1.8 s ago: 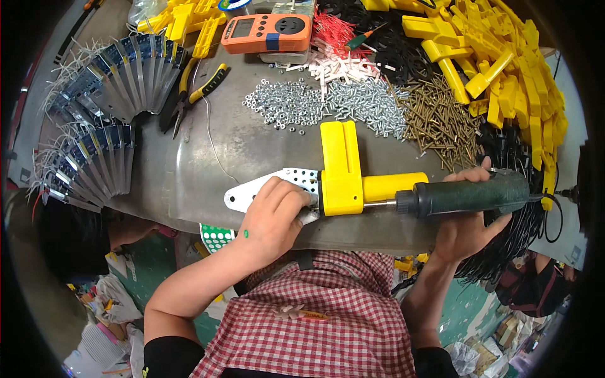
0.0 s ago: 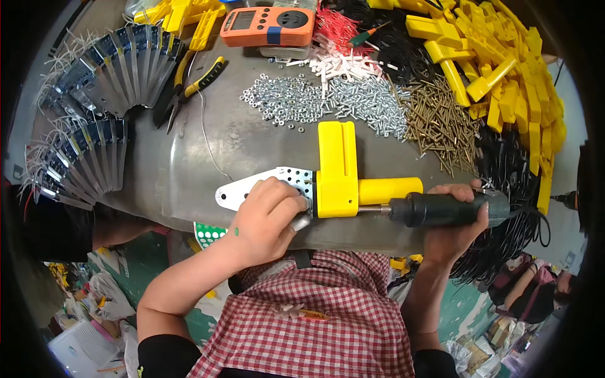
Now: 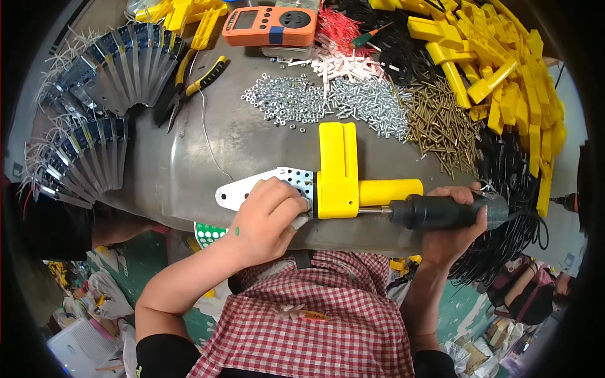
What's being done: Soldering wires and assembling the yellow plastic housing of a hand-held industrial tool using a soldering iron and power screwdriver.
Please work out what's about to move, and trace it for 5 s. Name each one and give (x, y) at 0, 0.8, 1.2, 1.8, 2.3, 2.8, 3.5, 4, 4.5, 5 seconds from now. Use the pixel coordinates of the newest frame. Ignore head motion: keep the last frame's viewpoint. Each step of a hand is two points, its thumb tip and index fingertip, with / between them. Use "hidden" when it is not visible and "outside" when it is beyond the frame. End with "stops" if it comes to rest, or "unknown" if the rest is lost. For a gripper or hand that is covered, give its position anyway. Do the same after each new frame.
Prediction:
dark green power screwdriver: (446, 212) (551, 216) (555, 184) stops
yellow tool housing with metal plate: (335, 194) (309, 187) (294, 165) (331, 210) stops
bundled black power cord: hidden hidden (518, 190) (571, 186) (474, 186) (474, 170) (465, 177) (465, 177) (467, 178) (470, 179)
small white insulating sleeve: hidden hidden hidden hidden hidden hidden hidden (357, 173) (378, 154) (391, 140)
left hand: (288, 219)/(303, 207) (283, 218)/(281, 196) (239, 201)/(233, 166) (437, 305)/(460, 247) (380, 195)/(408, 175) (329, 91)/(342, 79) (346, 184)/(346, 168) (345, 185)/(350, 164) (339, 190)/(352, 175) (347, 113)/(343, 94)
right hand: (485, 210)/(478, 184) (572, 196)/(561, 182) (513, 191)/(528, 193) unknown

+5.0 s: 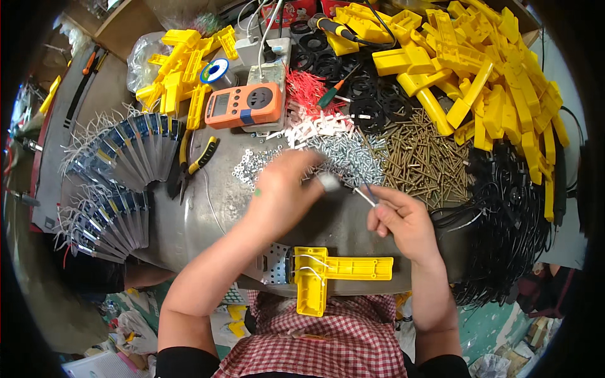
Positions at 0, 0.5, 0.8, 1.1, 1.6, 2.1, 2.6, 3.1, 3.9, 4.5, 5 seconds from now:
bundled black power cord: (452, 217) (454, 225) (449, 220) (447, 226) (445, 224) (446, 225) (451, 224) (456, 232) (444, 236) (425, 236) (428, 243)
small white insulating sleeve: (365, 196) (346, 226) (347, 231) (348, 235) (346, 234) (343, 233) (360, 201) hidden hidden hidden hidden
small white insulating sleeve: hidden hidden (296, 210) (296, 216) (345, 213) (357, 205) (369, 197) hidden hidden hidden hidden
thin red wire piece: hidden hidden hidden hidden hidden hidden hidden (341, 202) (335, 206) (306, 213) (316, 238)
left hand: (320, 179)/(313, 161) (290, 197)/(290, 183) (305, 219)/(304, 206) (307, 225)/(302, 211) (330, 238)/(338, 222) (287, 247)/(291, 241) (298, 135)/(306, 124) (301, 195)/(316, 182) (324, 209)/(321, 199) (291, 228)/(290, 216) (301, 246)/(297, 236)
right hand: (371, 211)/(362, 189) (355, 225)/(354, 216) (358, 232)/(357, 224) (358, 235)/(357, 228) (360, 236)/(352, 207) (342, 241)/(347, 233) (359, 203)/(355, 202) (348, 195)/(345, 186) (344, 204)/(346, 195) (317, 267)/(320, 260) (328, 244)/(330, 236)

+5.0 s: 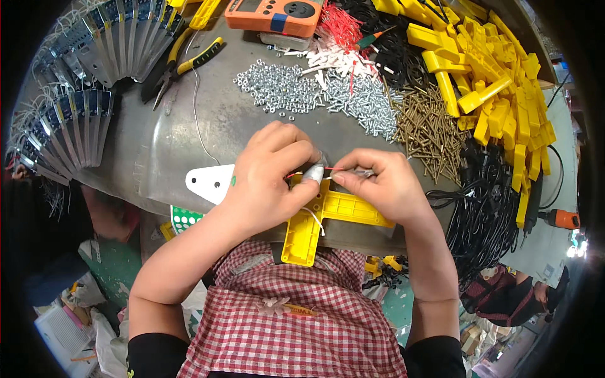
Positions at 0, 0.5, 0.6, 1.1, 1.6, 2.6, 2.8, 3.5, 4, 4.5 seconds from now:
yellow tool housing with metal plate: (313, 203) (317, 207) (319, 205) (322, 206) (316, 202) (319, 206) (321, 200) (322, 187) (319, 183) (319, 180)
bundled black power cord: (444, 198) (443, 196) (448, 198) (441, 191) (441, 190) (442, 191) (445, 189) (447, 177) (438, 171) (448, 176)
small white insulating sleeve: hidden hidden hidden hidden (366, 170) (365, 174) (364, 175) hidden hidden (360, 129)
thin red wire piece: (326, 169) (301, 192) (333, 176) (329, 169) (326, 162) hidden hidden hidden (320, 155) (311, 148)
left hand: (308, 175)/(309, 161) (311, 188)/(320, 151) (313, 186)/(319, 147) (313, 184)/(321, 170) (314, 173)/(316, 153) (304, 186)/(334, 157) (311, 177)/(337, 129) (313, 161)/(305, 94) (303, 170)/(292, 95) (278, 178)/(294, 160)
right hand: (338, 179)/(338, 172) (337, 179)/(336, 171) (344, 181)/(341, 166) (339, 181)/(344, 172) (339, 170)/(341, 167) (330, 176)/(329, 178) (346, 175)/(350, 168) (337, 154)/(334, 150) (332, 162)/(333, 151) (346, 185)/(362, 171)

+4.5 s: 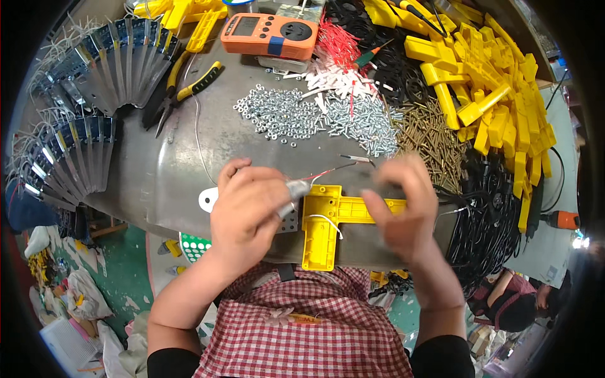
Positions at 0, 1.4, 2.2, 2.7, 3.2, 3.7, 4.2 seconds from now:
thin red wire piece: (314, 176) (323, 175) (324, 169) (320, 165) hidden hidden hidden
left hand: (282, 206)/(298, 189) (323, 221)/(327, 210) (314, 209)/(320, 198) (313, 207)/(320, 196) (315, 212)/(324, 194) (322, 210)/(332, 185) (318, 204)/(324, 152)
right hand: (348, 211)/(364, 197) (353, 203)/(356, 198) (360, 174)/(352, 158) (345, 206)/(343, 196) (344, 204)/(344, 197) (344, 205)/(345, 195) (350, 195)/(348, 191)

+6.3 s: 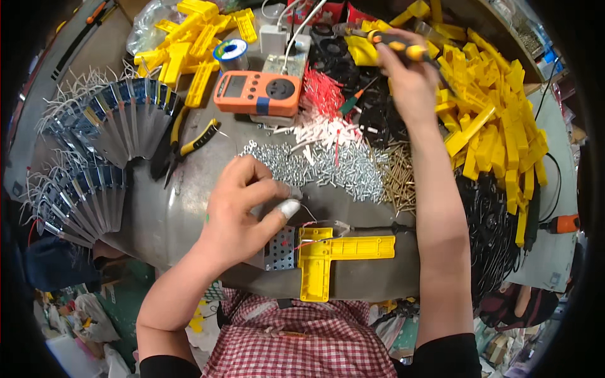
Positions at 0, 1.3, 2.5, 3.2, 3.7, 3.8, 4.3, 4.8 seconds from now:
yellow tool housing with metal plate: (317, 247) (317, 247) (317, 247) (315, 246) (301, 247) (301, 248) (308, 254) (297, 250)
bundled black power cord: (405, 229) (405, 229) (405, 229) (405, 229) (405, 229) (405, 229) (452, 236) (418, 242)
small white insulating sleeve: (342, 224) (342, 224) (342, 224) (342, 224) (342, 224) (342, 224) (327, 225) (313, 226)
small white insulating sleeve: (342, 232) (342, 232) (342, 232) (342, 232) (342, 232) (342, 232) (325, 235) (309, 237)
thin red wire piece: (304, 244) (304, 244) (304, 244) (304, 244) (304, 244) (304, 244) (297, 238) (289, 233)
black and yellow soldering iron: (395, 43) (376, 107) (360, 120) (426, 63) (396, 33) (386, 32) (366, 42) (366, 42)
strand of solder wire: (301, 203) (303, 204) (306, 227) (194, 182) stops
left hand: (285, 207)/(286, 195) (287, 208)/(285, 194) (296, 235)/(296, 223) (278, 271)/(278, 211) (263, 267)/(273, 217) (260, 268)/(271, 218) (319, 271)/(334, 221) (279, 240)/(286, 215)
right hand: (379, 43)/(388, 37) (384, 82)/(371, 99) (366, 92)/(358, 109) (426, 65)/(426, 61) (381, 36)/(387, 31) (371, 38)/(378, 32) (354, 245)/(353, 235) (317, 234)/(314, 222)

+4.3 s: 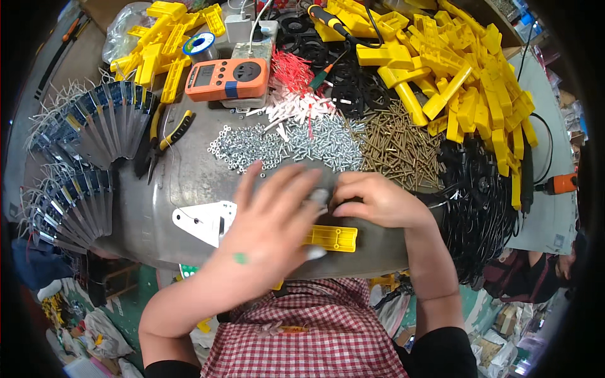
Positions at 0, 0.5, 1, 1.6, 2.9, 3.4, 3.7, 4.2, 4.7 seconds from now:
yellow tool housing with metal plate: (288, 233) (278, 231) (279, 237) (280, 232) (284, 230) (282, 231) (286, 230) (274, 232) (274, 232)
bundled black power cord: (437, 198) (411, 200) stops
small white insulating sleeve: (301, 202) (289, 203) (287, 211) (289, 200) (289, 200) (289, 200) (289, 200) hidden hidden
small white insulating sleeve: (302, 215) (288, 216) (301, 226) (295, 230) hidden (304, 260) (308, 260) hidden hidden
thin red wire piece: (273, 220) (269, 213) hidden hidden hidden (290, 233) (296, 232) hidden hidden
small green and orange screwdriver: (320, 77) (320, 77) (320, 77) (320, 77) (380, 192) (369, 243) (341, 207) hidden hidden
left hand: (304, 250)/(310, 196) (260, 223)/(263, 197) (269, 220)/(272, 202) (279, 243)/(273, 232) (281, 235)/(288, 220) (280, 272)/(289, 249) (285, 272)/(292, 250) (353, 273)/(348, 231) (338, 235)/(333, 187)
right hand: (338, 220)/(336, 211) (296, 211)/(292, 200) (305, 212)/(302, 199) (306, 221)/(306, 208) (356, 207)/(362, 175) (389, 229)/(363, 267) (362, 197)/(328, 228) (280, 268)/(275, 270) (287, 220)/(283, 223)

